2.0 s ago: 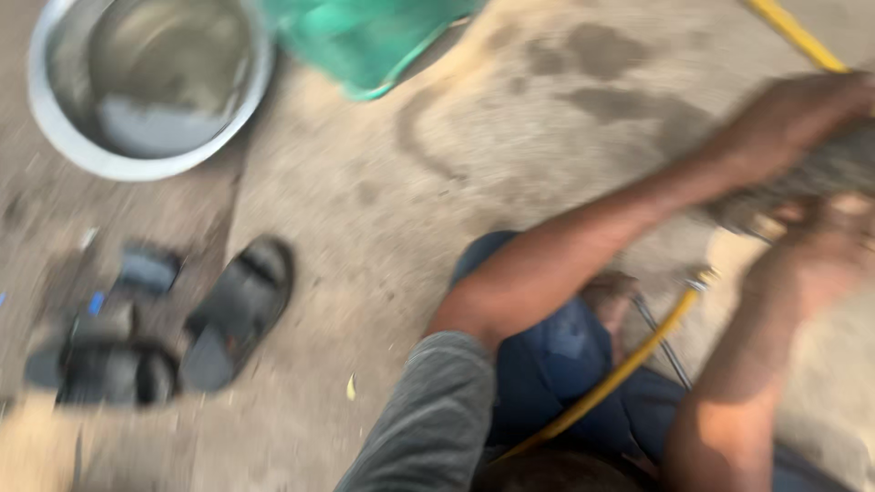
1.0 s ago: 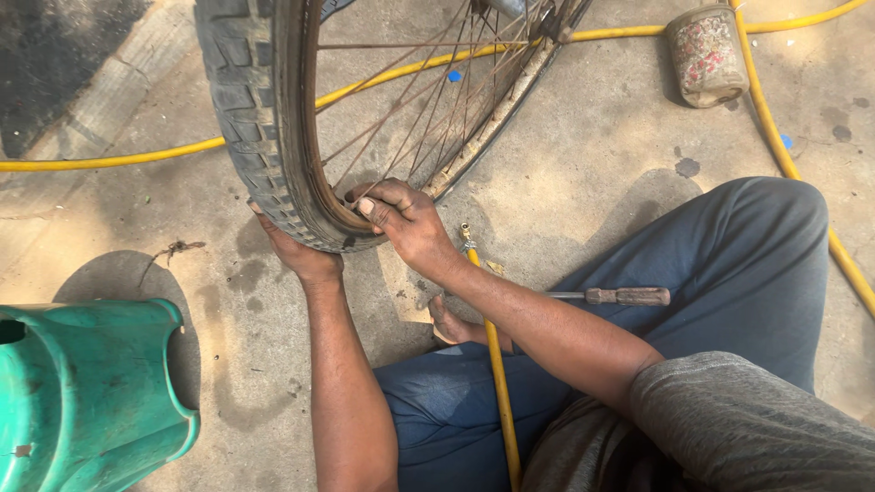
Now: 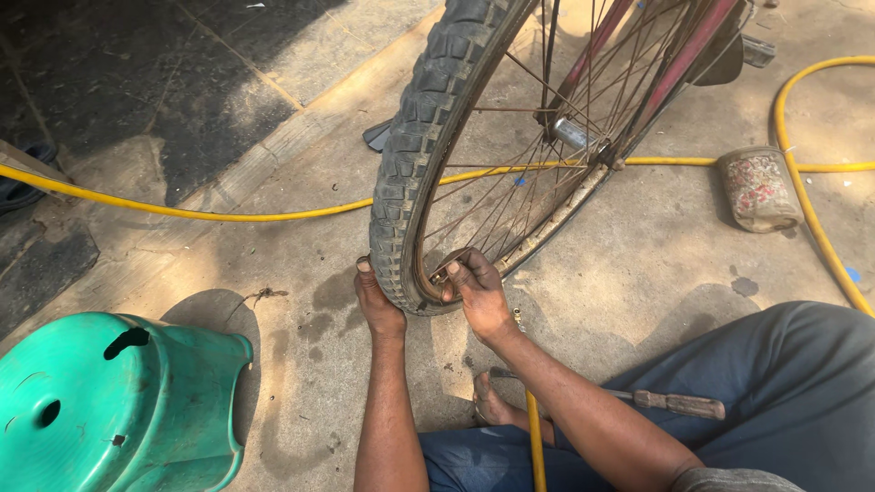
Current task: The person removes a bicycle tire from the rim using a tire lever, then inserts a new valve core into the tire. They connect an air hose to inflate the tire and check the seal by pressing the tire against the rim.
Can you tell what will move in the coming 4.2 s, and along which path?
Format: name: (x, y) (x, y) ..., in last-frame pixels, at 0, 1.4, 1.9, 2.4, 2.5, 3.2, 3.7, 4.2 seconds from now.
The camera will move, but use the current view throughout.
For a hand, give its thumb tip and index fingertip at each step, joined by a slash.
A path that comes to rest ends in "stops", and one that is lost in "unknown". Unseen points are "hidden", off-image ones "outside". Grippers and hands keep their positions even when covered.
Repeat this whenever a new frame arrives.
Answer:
bicycle front wheel: (526, 144) (422, 312) stops
worn valve core: (437, 276) (487, 385) hidden hidden hidden (495, 420) (512, 387) hidden
left hand: (358, 266)/(392, 255) (474, 380)/(489, 350) (504, 380)/(518, 373) (496, 397)/(487, 364) (487, 416)/(477, 379) (513, 423)/(491, 426) (524, 413)/(505, 411) outside
right hand: (449, 265)/(444, 266) (522, 398)/(508, 382) (503, 367)/(513, 369) (515, 417)/(534, 415) (507, 405)/(524, 405) (487, 407)/(514, 417) (509, 349)/(530, 387) (481, 310)/(480, 291)

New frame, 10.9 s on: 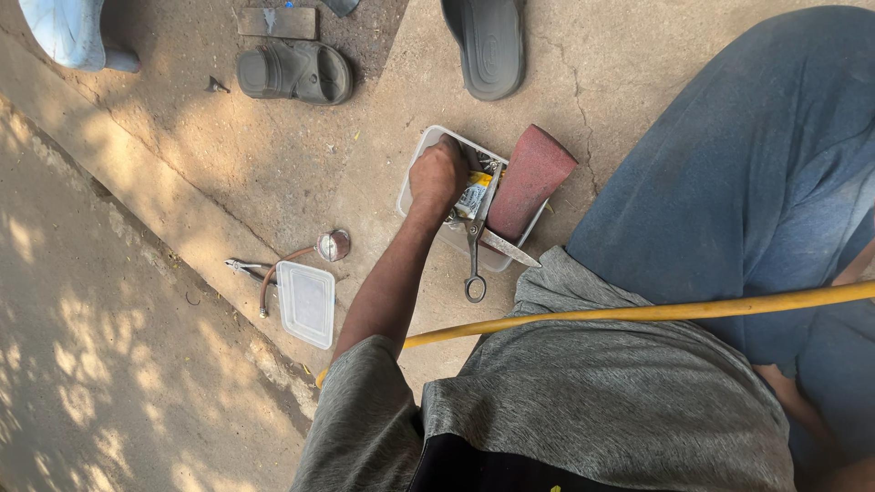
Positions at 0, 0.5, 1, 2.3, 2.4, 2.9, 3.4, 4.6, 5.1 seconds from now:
new valve core: hidden hidden (523, 155) outside outside outside outside hidden hidden
left hand: (460, 154)/(449, 153) (445, 136)/(456, 146) (510, 132)/(534, 147) outside outside outside outside outside outside

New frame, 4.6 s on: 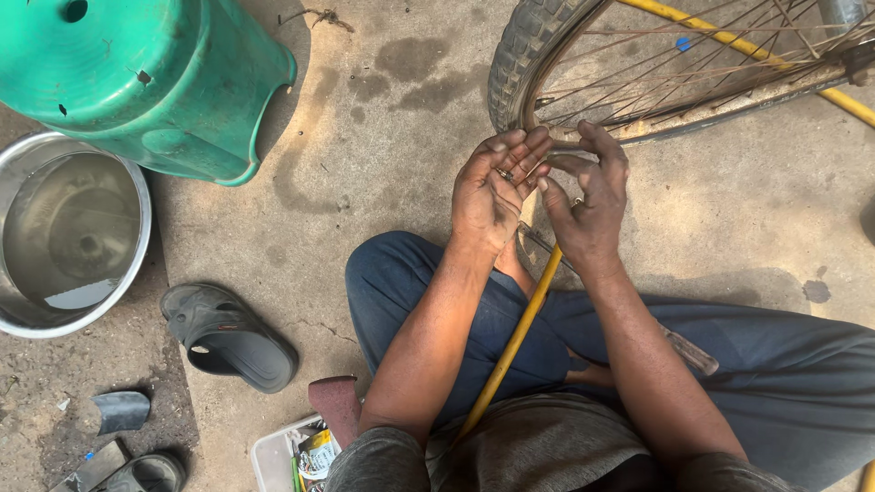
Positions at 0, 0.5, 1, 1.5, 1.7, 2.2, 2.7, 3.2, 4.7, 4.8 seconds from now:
small metal valve nut: (505, 175) (522, 176) (525, 166) (566, 108) (556, 109) (549, 114) (546, 114) (556, 111) (547, 115) (549, 113)
left hand: (495, 148)/(518, 137) (514, 158)/(523, 128) (514, 155)/(512, 138) (487, 152)/(485, 136) (492, 148)/(492, 136) stops
right hand: (535, 181)/(550, 160) (525, 181)/(537, 168) (528, 172)/(534, 159) (576, 107)/(580, 99) (568, 103)/(573, 94) (558, 104)/(558, 96) (559, 109)/(558, 96) (576, 99)/(573, 93) (555, 104)/(547, 106) (557, 103)/(549, 105)

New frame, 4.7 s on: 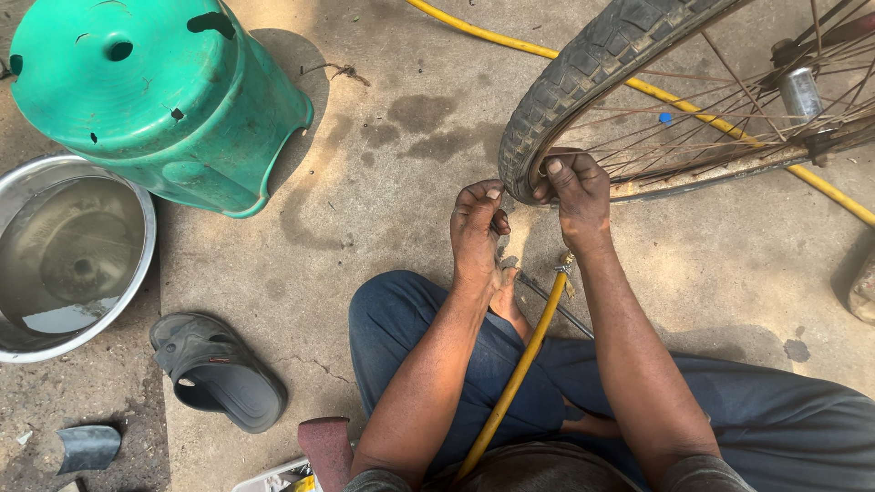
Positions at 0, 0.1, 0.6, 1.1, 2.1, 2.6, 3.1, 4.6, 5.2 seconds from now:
yellow air hose with brass chuck: (525, 361) (525, 361) (525, 361) (525, 361) (525, 361) (525, 361) (525, 361) (525, 361) (569, 340)
small metal valve nut: (545, 168) (547, 167) (543, 168) (544, 169) (545, 166) (545, 171) (553, 174) (579, 162) (617, 171)
left hand: (495, 194)/(498, 187) (495, 194)/(498, 188) (493, 194)/(497, 188) (494, 193)/(498, 188) (495, 194)/(499, 189) (492, 198)/(496, 190) (493, 200)/(498, 193) (484, 198)/(490, 191) (462, 183)/(468, 182)
right hand: (553, 160)/(546, 161) (555, 158)/(548, 161) (553, 163)/(546, 153) (553, 160)/(548, 159) (557, 158)/(553, 159) (550, 163)/(547, 172) (557, 167)/(550, 173) (544, 164)/(537, 166) (535, 274)/(543, 261)

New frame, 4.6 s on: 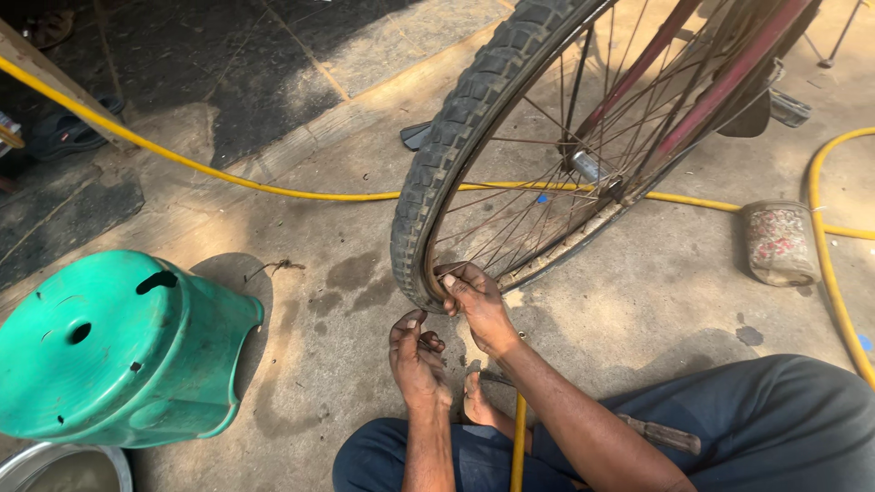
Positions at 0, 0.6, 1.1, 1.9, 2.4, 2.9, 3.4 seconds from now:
bicycle front wheel: (567, 150) (567, 150) (567, 150) (567, 150) (503, 130) (518, 160) (562, 223)
yellow air hose with brass chuck: (520, 435) (521, 423) (493, 406) (568, 365) (581, 386) (535, 420) (533, 438)
small metal valve nut: (442, 279) (472, 274) (472, 274) (472, 274) (472, 274) (472, 274) hidden
left hand: (413, 324)/(417, 315) (388, 320)/(396, 315) (371, 324)/(381, 318) (371, 316)/(377, 311) (391, 230)/(386, 214) (395, 253)/(425, 232) (395, 267)/(447, 253)
right hand: (446, 278)/(443, 282) (484, 370)/(489, 355) (497, 365)/(485, 380) (590, 266)/(574, 257) (572, 276)/(587, 272) (533, 310)/(534, 319) (513, 295)/(506, 311)

